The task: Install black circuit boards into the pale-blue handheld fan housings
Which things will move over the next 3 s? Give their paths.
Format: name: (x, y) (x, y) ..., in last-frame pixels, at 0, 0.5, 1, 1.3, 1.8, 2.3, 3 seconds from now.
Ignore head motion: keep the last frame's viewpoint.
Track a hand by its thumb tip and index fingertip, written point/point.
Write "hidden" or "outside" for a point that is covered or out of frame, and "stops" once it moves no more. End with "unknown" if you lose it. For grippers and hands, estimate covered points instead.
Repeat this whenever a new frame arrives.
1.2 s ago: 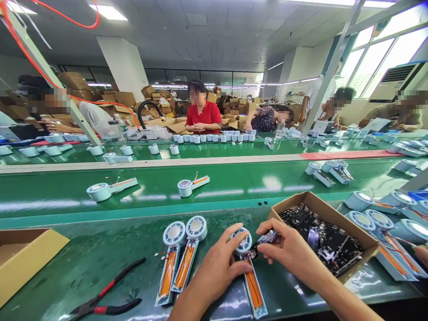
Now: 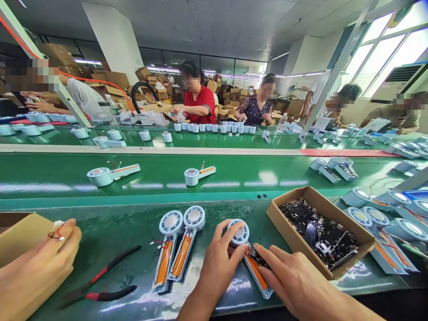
black circuit board: (258, 259) (254, 252) (260, 251) (265, 255) (259, 264) (255, 258) (262, 271)
right hand: (268, 269)/(256, 265) (267, 262)/(254, 248) (272, 256)/(262, 255) (271, 260)/(263, 261) (260, 272)/(257, 254) (259, 273)/(254, 252) (266, 283)/(256, 271)

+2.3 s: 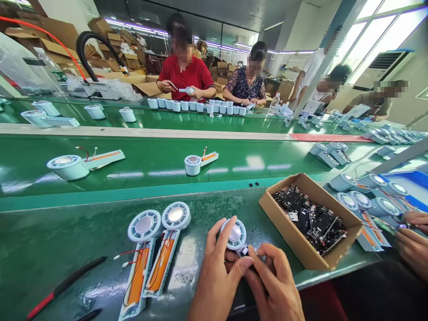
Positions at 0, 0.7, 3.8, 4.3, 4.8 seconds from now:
pale-blue handheld fan housing: (241, 250) (256, 259) (255, 153) stops
black circuit board: (249, 257) (260, 274) (280, 162) stops
black circuit board: hidden hidden hidden (318, 207) (279, 221)
right hand: (253, 270)/(248, 249) (262, 284)/(251, 270) (293, 202)/(289, 201) (313, 218)/(312, 210) (256, 254)/(255, 241)

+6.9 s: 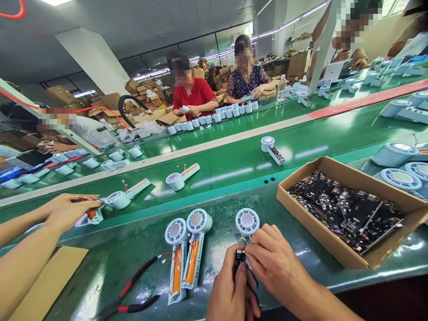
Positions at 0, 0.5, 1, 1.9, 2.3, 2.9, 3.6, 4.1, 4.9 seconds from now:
left hand: (246, 259)/(248, 253) (244, 268)/(246, 246) (247, 265)/(253, 256) (239, 256)/(237, 237) (240, 259)/(243, 243) (240, 261)/(241, 241) (240, 260)/(244, 242) (240, 260)/(246, 243) (241, 266)/(246, 244)
right hand: (249, 250)/(253, 267) (246, 259)/(257, 274) (250, 250)/(251, 265) (248, 248)/(246, 256) (247, 250)/(247, 262) (244, 253)/(247, 267) (243, 256)/(239, 256) (246, 253)/(239, 257) (245, 254)/(246, 266)

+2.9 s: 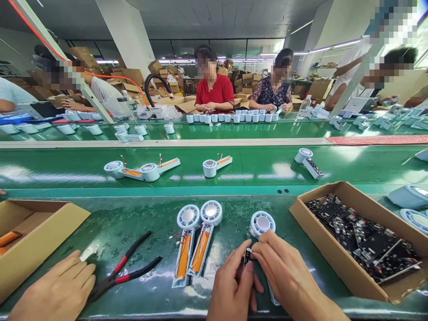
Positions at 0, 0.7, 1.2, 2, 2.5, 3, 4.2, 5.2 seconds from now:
right hand: (259, 254)/(258, 269) (261, 256)/(253, 256) (261, 255)/(252, 257) (260, 255)/(257, 268) (284, 269)/(273, 267) (265, 257)/(260, 248) (263, 254)/(258, 263) (261, 255)/(258, 271)

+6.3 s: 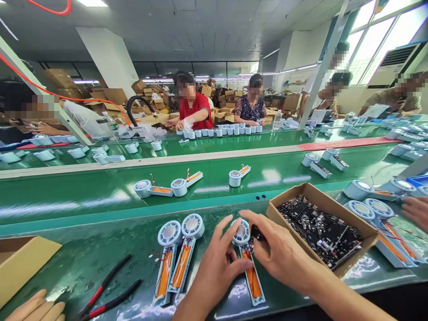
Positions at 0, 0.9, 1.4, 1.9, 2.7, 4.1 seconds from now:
pale-blue handheld fan housing: (247, 257) (245, 257) (245, 254) (244, 255) (239, 238) (244, 236)
black circuit board: (257, 234) (257, 251) (255, 247) (253, 244) (255, 255) (251, 252)
left hand: (245, 260)/(240, 225) (241, 246)/(242, 226) (240, 246)/(240, 223) (242, 248)/(240, 221) (238, 244)/(234, 222) (243, 251)/(235, 225)
right hand: (258, 241)/(240, 223) (266, 256)/(256, 252) (274, 257)/(257, 247) (264, 229)/(264, 236) (260, 264)/(255, 249) (260, 265)/(251, 248)

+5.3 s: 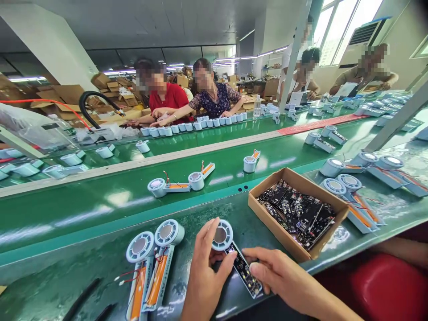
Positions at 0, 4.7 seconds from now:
pale-blue handheld fan housing: (232, 252) (241, 163)
black circuit board: (245, 270) (244, 169)
right hand: (246, 269)/(241, 273) (225, 264)/(218, 246)

